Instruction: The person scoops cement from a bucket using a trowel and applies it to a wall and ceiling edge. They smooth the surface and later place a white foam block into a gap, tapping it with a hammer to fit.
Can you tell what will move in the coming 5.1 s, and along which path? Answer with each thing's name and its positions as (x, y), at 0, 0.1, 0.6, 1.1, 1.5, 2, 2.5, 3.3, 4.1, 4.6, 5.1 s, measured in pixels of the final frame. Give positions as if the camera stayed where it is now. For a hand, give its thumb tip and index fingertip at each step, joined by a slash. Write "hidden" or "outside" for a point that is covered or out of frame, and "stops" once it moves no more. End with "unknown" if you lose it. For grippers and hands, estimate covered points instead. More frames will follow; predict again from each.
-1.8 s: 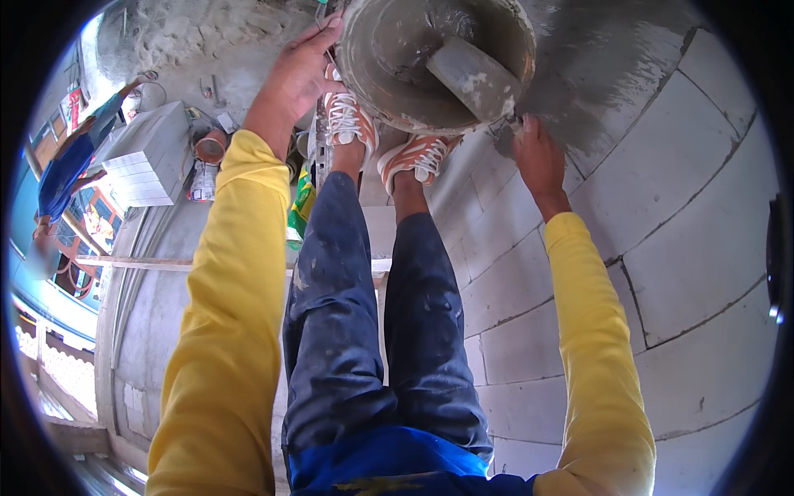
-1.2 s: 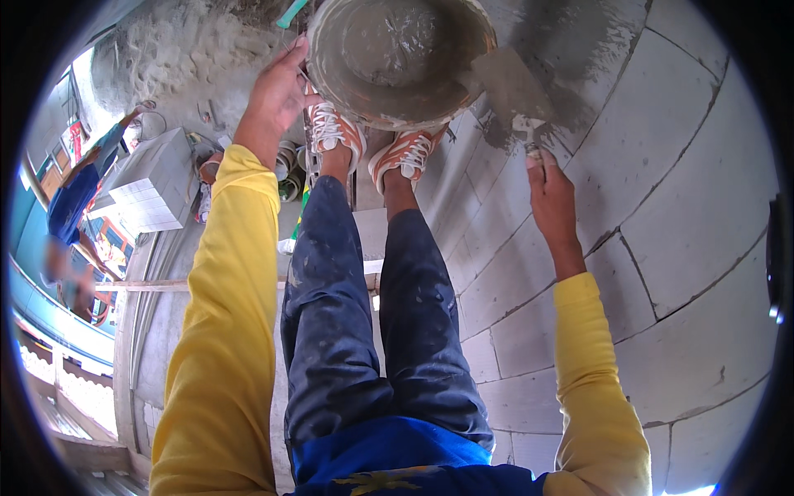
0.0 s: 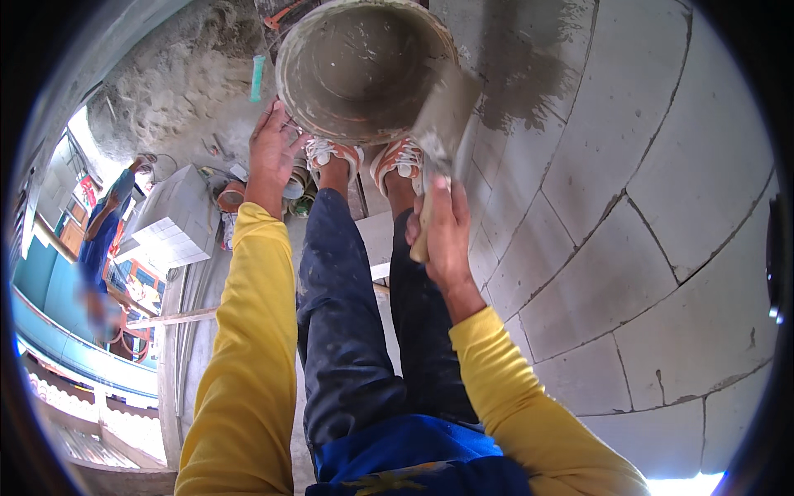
metal trowel with wooden handle: (440, 134) (432, 181) (433, 66) (549, 96) (472, 109) (398, 64) (397, 54) (467, 176) hidden hidden hidden
cement bucket with green handle grip: (366, 69) (366, 68) (367, 67) (354, 69) (356, 70) (369, 63) (385, 59) (356, 56) stops
left hand: (278, 102)/(283, 100) (270, 101)/(272, 97) (255, 102)/(256, 97) (318, 142)/(306, 117) (294, 111)/(291, 103) (285, 94)/(286, 82) (299, 69)/(307, 56) (220, 205)/(221, 198) (198, 259)/(186, 236) (218, 277)/(191, 240) (230, 287)/(204, 255)
right hand: (441, 180)/(427, 179) (436, 200)/(412, 203) (432, 115)/(432, 122) (513, 186)/(524, 164) (477, 190)/(500, 163) (414, 123)/(436, 109) (427, 92)/(441, 82) (515, 254)/(541, 209) unknown

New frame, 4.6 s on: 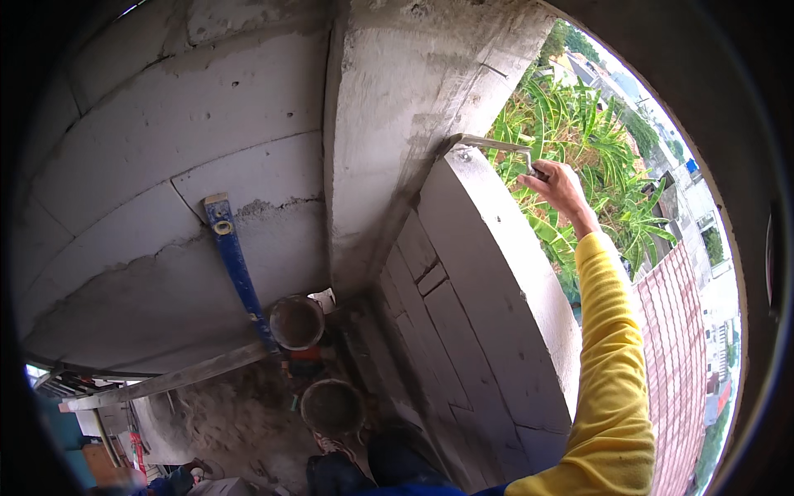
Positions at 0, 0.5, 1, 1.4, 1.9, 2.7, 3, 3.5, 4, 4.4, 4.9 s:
metal trowel with wooden handle: (502, 148) (526, 120) (527, 112) (536, 103) (540, 97) (510, 133) (503, 127) (540, 109) (511, 130) (512, 136) (526, 108)
left hand: (288, 479)/(274, 471) (294, 481)/(281, 475) (296, 481)/(286, 477) (298, 480)/(290, 477) (299, 479)/(294, 478) (297, 483)/(296, 485) (294, 489)/(296, 489) outside outside/(299, 492) outside/(303, 492) (299, 495)/(298, 484)
right hand: (522, 179)/(533, 176) (539, 149)/(544, 144) (535, 146)/(541, 141) (538, 138)/(541, 136) (544, 132)/(545, 132) (530, 163)/(535, 163) (520, 154)/(531, 146) (545, 142)/(552, 137) (529, 155)/(537, 149) (532, 158)/(540, 149) (539, 137)/(545, 132)

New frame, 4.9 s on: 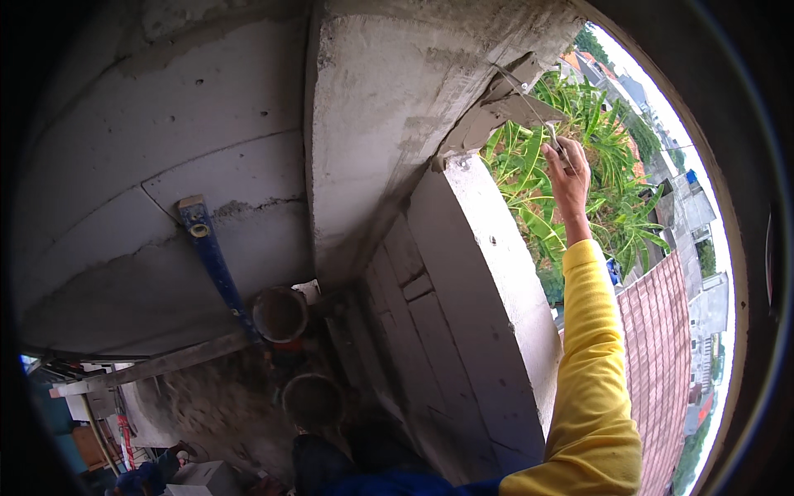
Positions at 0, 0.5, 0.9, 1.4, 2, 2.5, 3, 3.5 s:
metal trowel with wooden handle: (533, 114) (560, 86) (547, 124) (531, 145) (469, 288) (330, 401) (324, 403) (330, 420)
left hand: (279, 488)/(278, 477) (286, 495)/(285, 482) outside/(284, 490) (280, 483)/(279, 481) (314, 477)/(311, 476) (326, 493)/(310, 486) outside/(306, 491) (226, 420)/(211, 409)
right hand: (544, 147)/(552, 142) (557, 127)/(563, 126) (549, 159)/(547, 159) (541, 176)/(541, 176) (512, 347)/(522, 333) (334, 413)/(346, 409) (332, 416)/(342, 412) (343, 438)/(355, 441)

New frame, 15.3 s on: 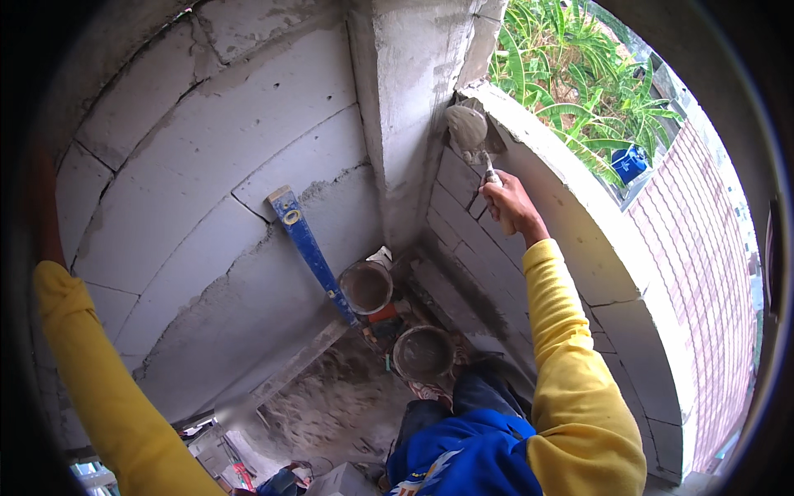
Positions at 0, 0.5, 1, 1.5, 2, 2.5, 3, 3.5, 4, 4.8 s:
metal trowel with wooden handle: (476, 139) (551, 246) (532, 356) (558, 410) (562, 436) (562, 469) outside outside outside (537, 462)
cement bucket with green handle grip: (423, 353) (423, 353) (423, 353) (423, 353) (423, 353) (425, 353) (483, 371) (559, 426) (552, 464) (537, 460)
right hand: (484, 190)/(488, 191) (552, 299)/(554, 297) (539, 392)/(539, 389) (561, 438)/(560, 435) (557, 461)/(557, 459) (548, 483)/(548, 485) outside outside outside (539, 459)/(529, 460)

